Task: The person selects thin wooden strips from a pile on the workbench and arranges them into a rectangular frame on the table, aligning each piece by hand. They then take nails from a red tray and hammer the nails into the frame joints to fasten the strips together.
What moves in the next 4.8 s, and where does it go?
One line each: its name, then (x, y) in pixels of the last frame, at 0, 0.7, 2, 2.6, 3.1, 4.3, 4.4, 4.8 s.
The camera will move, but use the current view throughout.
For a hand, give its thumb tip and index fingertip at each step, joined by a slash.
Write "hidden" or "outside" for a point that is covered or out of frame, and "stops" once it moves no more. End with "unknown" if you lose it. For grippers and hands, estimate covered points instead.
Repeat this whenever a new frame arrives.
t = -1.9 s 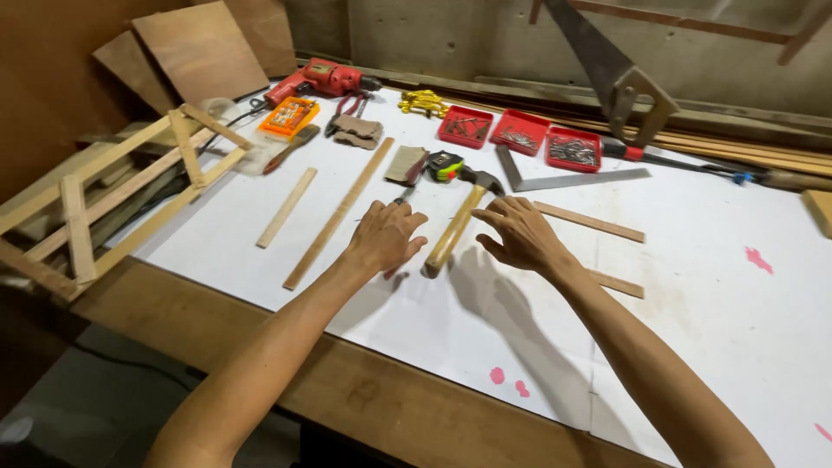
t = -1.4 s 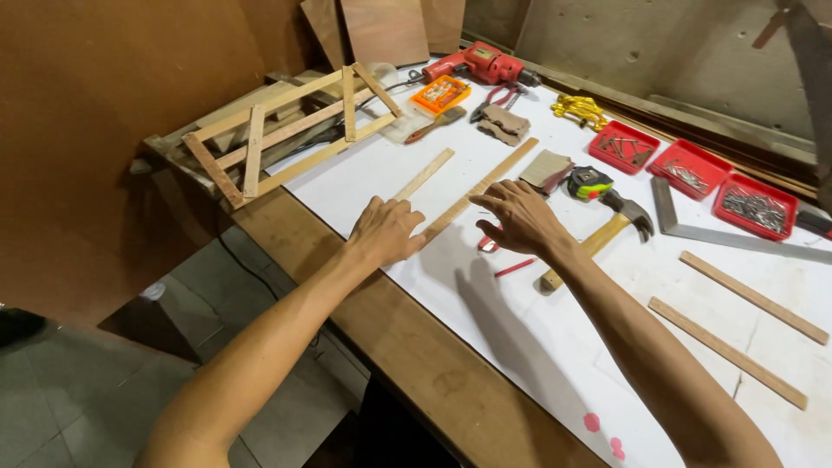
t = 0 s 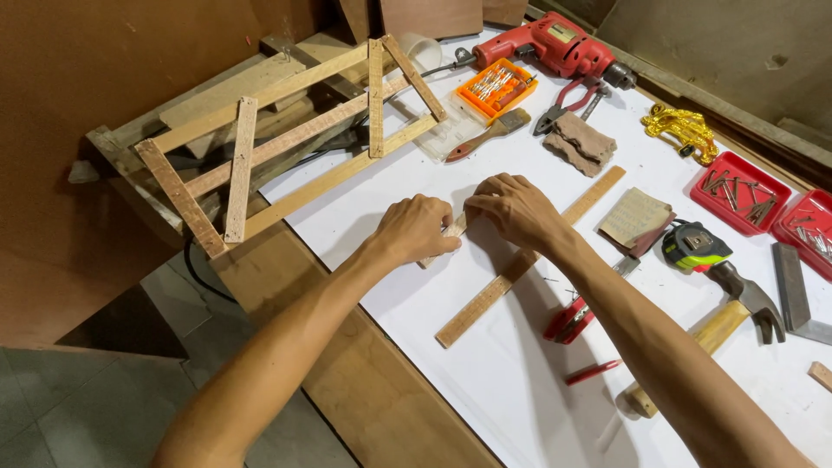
short pale wooden strip: (460, 224) (508, 240) outside outside outside outside outside outside
left hand: (451, 243)/(442, 226) (500, 282)/(488, 251) outside outside outside outside outside outside
right hand: (482, 215)/(465, 203) (535, 265)/(533, 245) outside outside outside outside outside outside

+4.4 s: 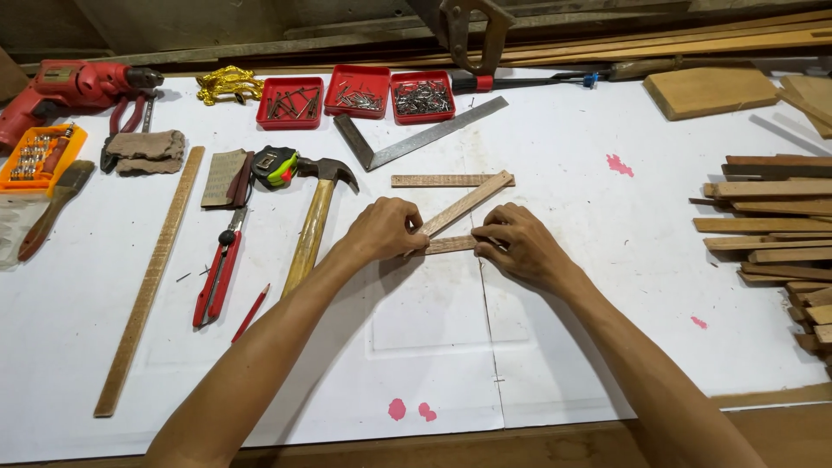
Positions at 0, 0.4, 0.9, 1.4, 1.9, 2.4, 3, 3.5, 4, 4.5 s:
short brown wooden strip: (450, 244) (453, 238) (451, 242) (453, 241) (458, 245) (469, 248) (462, 249) (462, 249) (470, 243) (469, 245)
short pale wooden strip: (460, 208) (458, 206) (457, 208) (458, 203) (455, 216) (459, 214) (468, 239) (469, 210) stops
left hand: (422, 244)/(414, 235) (423, 244)/(414, 233) (419, 242)/(411, 232) (418, 239)/(413, 228) (443, 246)/(421, 243) (451, 242)/(444, 229) (437, 267)/(436, 244) (436, 219)/(435, 215) (438, 247)/(433, 238) (440, 243)/(441, 209)
right hand: (473, 252)/(473, 238) (484, 243)/(486, 231) (479, 244)/(480, 221) (495, 247)/(494, 232) (506, 245)/(496, 222) (515, 247)/(508, 226) (530, 246)/(518, 224) (525, 215)/(523, 211) (516, 238)/(523, 235) (508, 244)/(514, 220)

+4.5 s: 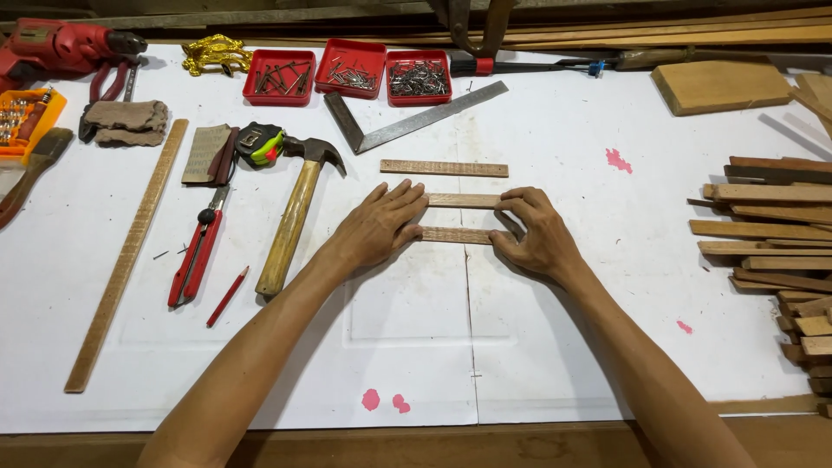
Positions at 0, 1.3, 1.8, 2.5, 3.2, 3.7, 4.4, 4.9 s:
left hand: (423, 232)/(425, 197) (433, 253)/(426, 197) (525, 258)/(548, 233) (756, 399)/(795, 388) outside outside outside outside
right hand: (492, 236)/(499, 212) (490, 237)/(484, 201) (616, 286)/(631, 240) outside outside outside outside outside

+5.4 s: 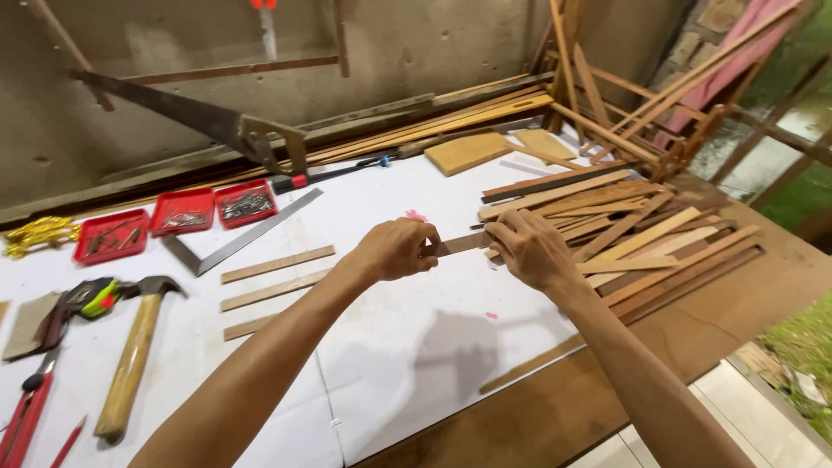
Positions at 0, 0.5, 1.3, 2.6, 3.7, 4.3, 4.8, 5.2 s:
short brown wooden strip: (266, 324) (266, 324) (297, 321) (302, 349) (285, 353) stops
short pale wooden strip: (277, 290) (277, 290) (277, 290) (277, 290) (287, 302) (286, 306) (280, 306) (280, 305)
pale wooden strip: (462, 243) (311, 286) (221, 347) (223, 328) stops
left hand: (433, 263)/(429, 251) (275, 303)/(273, 313) (191, 367)/(193, 356) (202, 340)/(200, 333) (219, 349)/(202, 335) (221, 347)/(203, 335) (220, 346)/(204, 343) (217, 312)/(191, 322)
right hand: (492, 244)/(492, 229) (333, 274)/(326, 266) (237, 355)/(238, 337) (246, 370)/(244, 361) (238, 319)/(237, 311) (241, 322)/(238, 313) (238, 320)/(237, 312) (230, 294)/(234, 281)

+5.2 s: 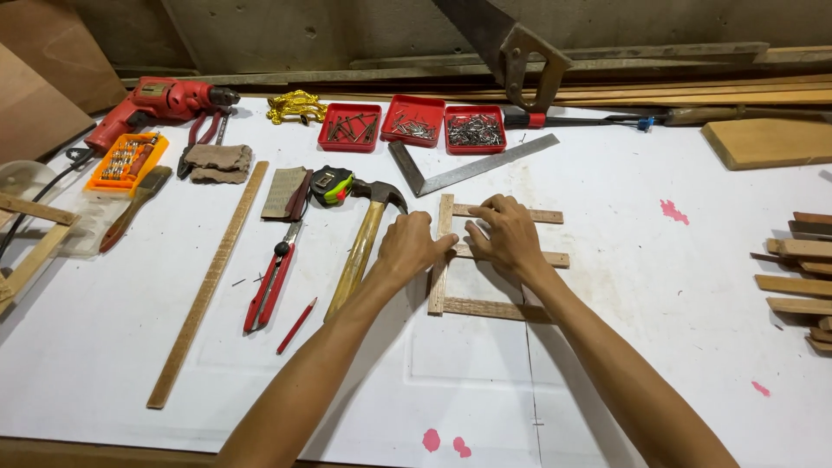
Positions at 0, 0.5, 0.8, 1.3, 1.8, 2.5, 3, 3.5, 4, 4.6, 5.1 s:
left hand: (455, 243)/(426, 242) (452, 244)/(432, 243) (452, 243)/(432, 243) (453, 248)/(435, 249) (451, 249)/(431, 252) (452, 246)/(440, 242) (446, 279)/(440, 251) (445, 278)/(437, 257) (446, 278)/(435, 244) (447, 279)/(435, 238) (447, 280)/(428, 254)
right hand: (468, 228)/(473, 214) (468, 207)/(468, 198) (467, 207)/(466, 195) (468, 208)/(467, 193) (464, 261)/(464, 248) (462, 261)/(462, 248) (455, 315)/(461, 299) (450, 318)/(449, 303) (446, 320)/(449, 308) (446, 311)/(455, 278) (448, 311)/(456, 265)

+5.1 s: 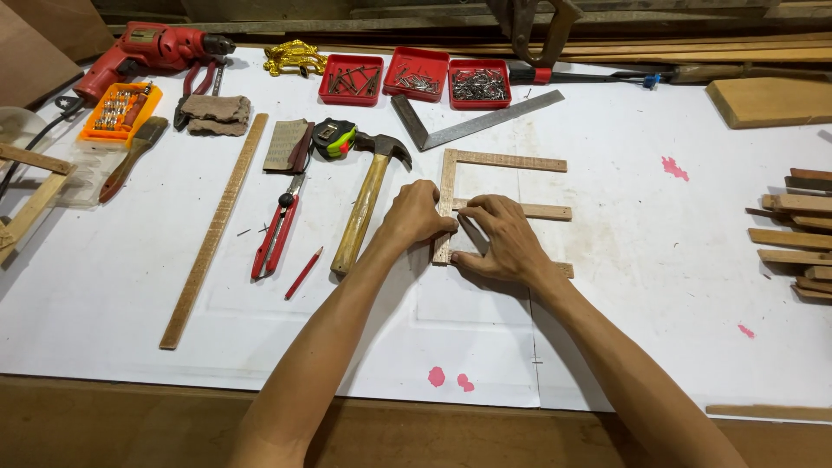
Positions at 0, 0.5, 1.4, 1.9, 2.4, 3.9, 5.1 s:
left hand: (454, 230)/(435, 206) (455, 231)/(436, 217) (453, 229)/(437, 223) (452, 230)/(436, 227) (453, 231)/(436, 222) (450, 243)/(437, 232) (502, 206)/(491, 173)
right hand: (456, 259)/(464, 215) (454, 259)/(460, 207) (452, 260)/(458, 209) (458, 267)/(470, 253) (459, 274)/(475, 264) (454, 263)/(453, 217) (514, 210)/(524, 180)

